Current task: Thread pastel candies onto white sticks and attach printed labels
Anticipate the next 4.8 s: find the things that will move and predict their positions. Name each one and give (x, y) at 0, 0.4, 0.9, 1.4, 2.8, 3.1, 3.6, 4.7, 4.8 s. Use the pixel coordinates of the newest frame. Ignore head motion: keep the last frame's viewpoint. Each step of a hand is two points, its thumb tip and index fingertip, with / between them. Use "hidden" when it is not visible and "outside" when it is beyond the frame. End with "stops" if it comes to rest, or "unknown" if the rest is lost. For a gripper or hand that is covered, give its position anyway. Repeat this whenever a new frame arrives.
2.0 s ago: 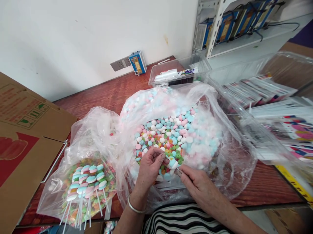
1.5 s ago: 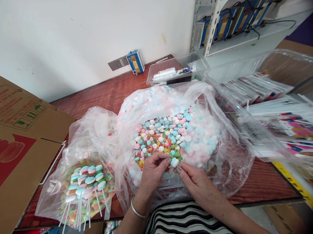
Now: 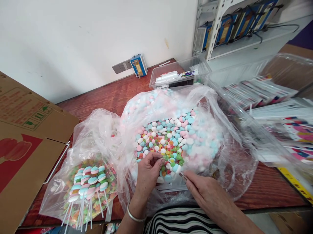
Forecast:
white stick with blue-white candies: (177, 169) (177, 169) (180, 167) (182, 165) (188, 155) (185, 152) (187, 156) (184, 160) (184, 159)
blue-white oval marshmallow: hidden hidden hidden hidden hidden (172, 137) (172, 143) (178, 149) (179, 151)
green gummy candy: (163, 159) (167, 161) (176, 163) (179, 161) (185, 151) (182, 147) (183, 151) (181, 154) (182, 155)
left hand: (165, 159)/(163, 158) (169, 161)/(167, 161) (174, 158)/(179, 159) (178, 156)/(185, 159) (162, 130)/(164, 128) (174, 138)/(173, 135) (175, 145)/(172, 140) (178, 153)/(180, 146) (180, 155)/(182, 148)
right hand: (186, 178)/(183, 182) (186, 178)/(183, 184) (185, 174)/(183, 182) (186, 173)/(180, 174) (192, 161)/(191, 169) (188, 158)/(187, 167) (189, 163)/(187, 171) (185, 163)/(180, 171) (184, 162)/(179, 169)

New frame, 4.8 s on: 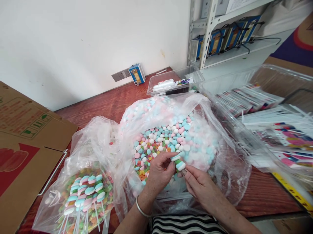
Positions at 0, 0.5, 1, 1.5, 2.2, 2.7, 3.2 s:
white stick with blue-white candies: (181, 166) (177, 166) (183, 173) (181, 167) (177, 171) (171, 179) (172, 178)
blue-white oval marshmallow: (176, 158) (169, 156) (174, 164) (174, 158) (170, 161) (163, 170) (164, 170)
green gummy candy: (179, 162) (174, 161) (175, 162) (177, 163) (173, 166) (167, 175) (168, 174)
left hand: (176, 162)/(178, 155) (163, 154)/(165, 148) (177, 157)/(183, 165) (146, 165)/(148, 162) (144, 166)/(145, 167) (152, 164)/(151, 160) (155, 163)/(154, 160)
right hand: (181, 169)/(176, 177) (185, 178)/(183, 185) (185, 183)/(182, 181) (183, 174)/(183, 183) (181, 177)/(181, 185) (177, 186)/(178, 197) (178, 185)/(180, 196)

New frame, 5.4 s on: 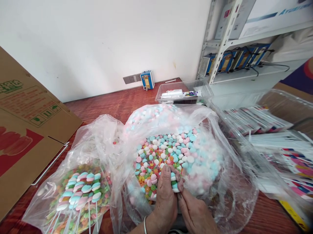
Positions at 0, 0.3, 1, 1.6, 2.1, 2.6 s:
white stick with blue-white candies: (176, 187) (176, 181) (182, 177) (182, 178) (190, 164) (185, 181)
blue-white oval marshmallow: (173, 177) (172, 173) (176, 169) (175, 170) (186, 154) (178, 170)
dark red gummy candy: hidden hidden (172, 165) (171, 165) (182, 149) (173, 164)
white and blue oval marshmallow: hidden hidden hidden hidden (186, 168) (171, 155)
green gummy candy: (174, 183) (174, 177) (178, 174) (178, 175) (187, 159) (181, 176)
right hand: (179, 195)/(170, 184) (179, 186)/(171, 184) (184, 183)/(175, 182) (185, 184)/(177, 187) (186, 171)/(184, 171) (190, 190)/(187, 199)

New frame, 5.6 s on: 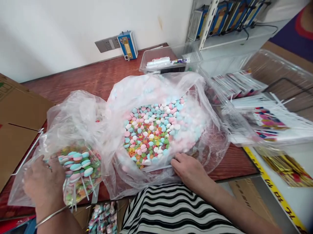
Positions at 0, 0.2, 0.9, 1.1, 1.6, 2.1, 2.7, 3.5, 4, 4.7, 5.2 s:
white stick: hidden (165, 168) (166, 155) (169, 154) (166, 154) (185, 149) (192, 144) (189, 144) (189, 143) (197, 132) (183, 129)
pink-white oval marshmallow: hidden hidden hidden hidden hidden hidden hidden hidden hidden (168, 115) (168, 123)
right hand: (176, 164)/(176, 168) (181, 163)/(180, 168) (181, 163)/(181, 169) (183, 163)/(181, 168) (178, 164)/(174, 168) (186, 155)/(179, 148) (191, 145)/(186, 144) (190, 145)/(187, 148) (189, 146)/(188, 149) (190, 132)/(187, 130) (181, 131)/(175, 132)

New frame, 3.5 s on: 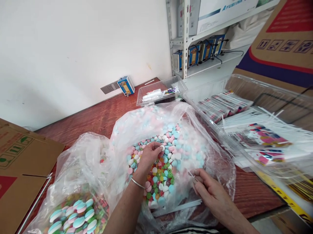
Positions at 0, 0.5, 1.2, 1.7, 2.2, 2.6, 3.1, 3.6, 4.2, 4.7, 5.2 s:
white stick: (193, 177) (192, 176) (196, 163) (182, 162) (175, 171) (176, 173) (177, 172) (172, 171) (167, 173) stops
pink-white oval marshmallow: hidden hidden (166, 147) (166, 157) (163, 155) (166, 156) (176, 170) (173, 171) (169, 174) stops
left hand: (163, 146)/(163, 147) (162, 142)/(163, 140) (168, 147)/(166, 145) (169, 159)/(167, 155) (165, 156)/(163, 152) (168, 160)/(167, 155) (174, 175)/(177, 166) (135, 168)/(138, 164) (141, 165)/(145, 159) (145, 165)/(149, 164) (147, 164)/(146, 161)
right hand: (194, 179)/(191, 182) (193, 179)/(193, 183) (189, 165)/(187, 161) (180, 166)/(175, 166) (181, 182)/(171, 166) (177, 179)/(168, 172) (178, 176)/(179, 184) (177, 177)/(181, 188) (172, 181)/(179, 193) stops

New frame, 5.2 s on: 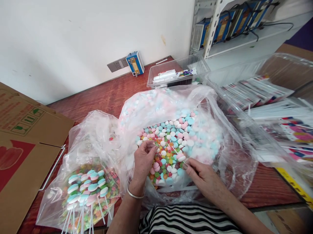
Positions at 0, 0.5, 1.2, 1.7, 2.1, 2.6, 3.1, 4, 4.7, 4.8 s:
white stick: (179, 156) (179, 160) (179, 163) (190, 156) (185, 159) (187, 160) (187, 159) (196, 153) stops
pink-white oval marshmallow: (181, 158) (181, 162) (179, 163) (191, 156) (187, 160) (186, 159) (186, 159) (196, 152) stops
yellow-green gummy candy: hidden hidden hidden hidden (172, 151) (181, 154) (183, 154) (192, 147) stops
left hand: (157, 147)/(156, 144) (163, 154)/(165, 156) (173, 157)/(172, 157) (178, 153)/(181, 155) (173, 151)/(173, 149) (176, 155)/(179, 153) (180, 158)/(185, 156) (171, 131)/(174, 131) (172, 138)/(173, 135) (172, 138)/(172, 136)
right hand: (184, 165)/(188, 175) (184, 168)/(190, 179) (183, 168)/(184, 178) (196, 161)/(195, 170) (193, 167)/(194, 176) (193, 167)/(191, 175) (192, 167)/(186, 170) (200, 159)/(201, 168) stops

